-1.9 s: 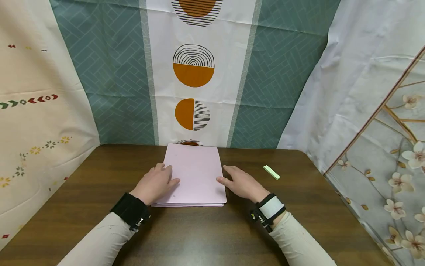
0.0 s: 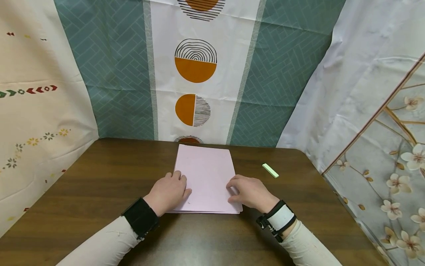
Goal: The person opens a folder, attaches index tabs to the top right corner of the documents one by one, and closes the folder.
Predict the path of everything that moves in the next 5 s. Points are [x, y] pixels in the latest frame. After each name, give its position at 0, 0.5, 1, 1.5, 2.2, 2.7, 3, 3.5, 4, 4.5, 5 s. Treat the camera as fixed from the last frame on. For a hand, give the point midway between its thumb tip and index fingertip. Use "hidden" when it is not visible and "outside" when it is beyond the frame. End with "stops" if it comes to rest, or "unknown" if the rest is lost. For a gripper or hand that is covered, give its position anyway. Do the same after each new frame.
pink folder: [205, 180] [206, 179] [206, 179] [206, 179] [206, 179] [206, 179] [206, 179] [204, 173] [199, 163] [193, 160] [188, 160]
left hand: [184, 187] [198, 196] [202, 206] [201, 206] [202, 205] [204, 205] [203, 204] [210, 199] [204, 185] [190, 171] [184, 163]
right hand: [227, 197] [227, 196] [228, 196] [227, 195] [228, 194] [228, 194] [228, 194] [235, 170] [223, 192] [220, 197] [220, 197]

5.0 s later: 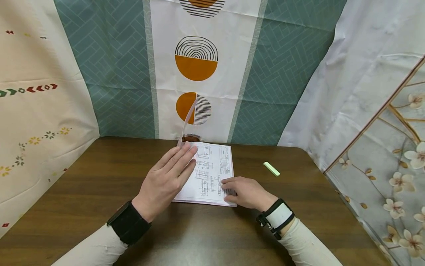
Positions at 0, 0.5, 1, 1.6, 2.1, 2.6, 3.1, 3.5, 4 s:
pink folder: [189, 159] [179, 155] [173, 160] [172, 165] [173, 174] [173, 178] [171, 179] stops
white technical drawing sheet: [207, 174] [207, 174] [207, 174] [207, 174] [210, 177] [210, 180] [209, 184] stops
left hand: [185, 162] [172, 165] [176, 180] [180, 193] [183, 200] [184, 207] [191, 185] [190, 193] [189, 194]
right hand: [222, 195] [222, 196] [222, 196] [223, 196] [226, 195] [222, 196] [223, 203] stops

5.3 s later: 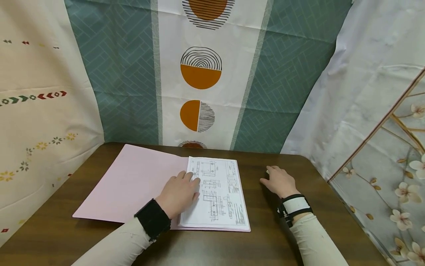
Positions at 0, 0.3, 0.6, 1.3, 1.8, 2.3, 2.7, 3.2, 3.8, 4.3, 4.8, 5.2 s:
light green index tab pad: hidden [270, 173] [270, 173] [270, 176] [262, 174] [233, 177] [217, 185] stops
left hand: [195, 189] [197, 188] [197, 188] [198, 188] [200, 187] [203, 185] [208, 187] stops
right hand: [263, 174] [266, 176] [268, 178] [270, 181] [263, 178] [232, 179] [216, 188] [214, 189] [215, 189] [216, 188] stops

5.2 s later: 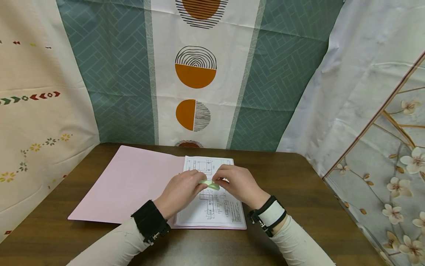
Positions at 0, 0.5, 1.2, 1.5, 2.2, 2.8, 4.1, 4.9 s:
light green index tab pad: [211, 185] [211, 186] [209, 191] [207, 190] [211, 210] [217, 230] [213, 235] [213, 235]
single light green index tab: [210, 182] [210, 183] [213, 180] [214, 177] [221, 176] [219, 177] [220, 177] [231, 166]
left hand: [205, 187] [205, 187] [205, 193] [204, 192] [207, 212] [210, 231] [205, 197] [204, 198]
right hand: [213, 184] [212, 185] [216, 179] [219, 177] [224, 176] [223, 178] [224, 176] [232, 166]

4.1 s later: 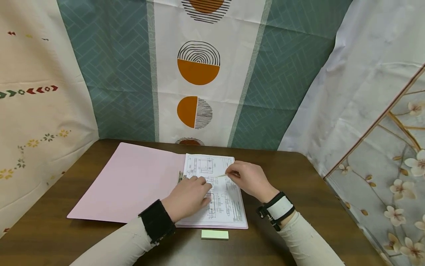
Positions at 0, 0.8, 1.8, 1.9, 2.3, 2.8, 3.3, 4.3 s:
single light green index tab: [222, 176] [233, 165] [231, 158] stops
left hand: [207, 196] [206, 197] [207, 195] [207, 196] [207, 195] [207, 195] [207, 195] [218, 182]
right hand: [226, 175] [234, 165] [233, 159] [233, 159] [233, 159] [234, 161] stops

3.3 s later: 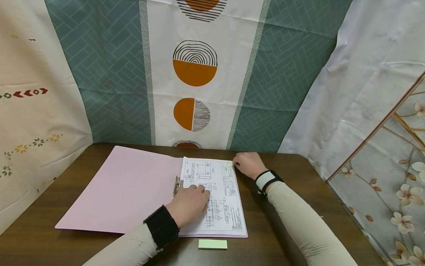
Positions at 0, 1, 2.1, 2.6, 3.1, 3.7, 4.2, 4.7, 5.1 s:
left hand: [205, 201] [217, 187] [229, 174] [227, 172] [229, 173] [225, 173] [216, 197] [214, 226] [214, 231]
right hand: [233, 165] [233, 167] [233, 167] [234, 167] [234, 167] [233, 168] [233, 178] [234, 194] [235, 202]

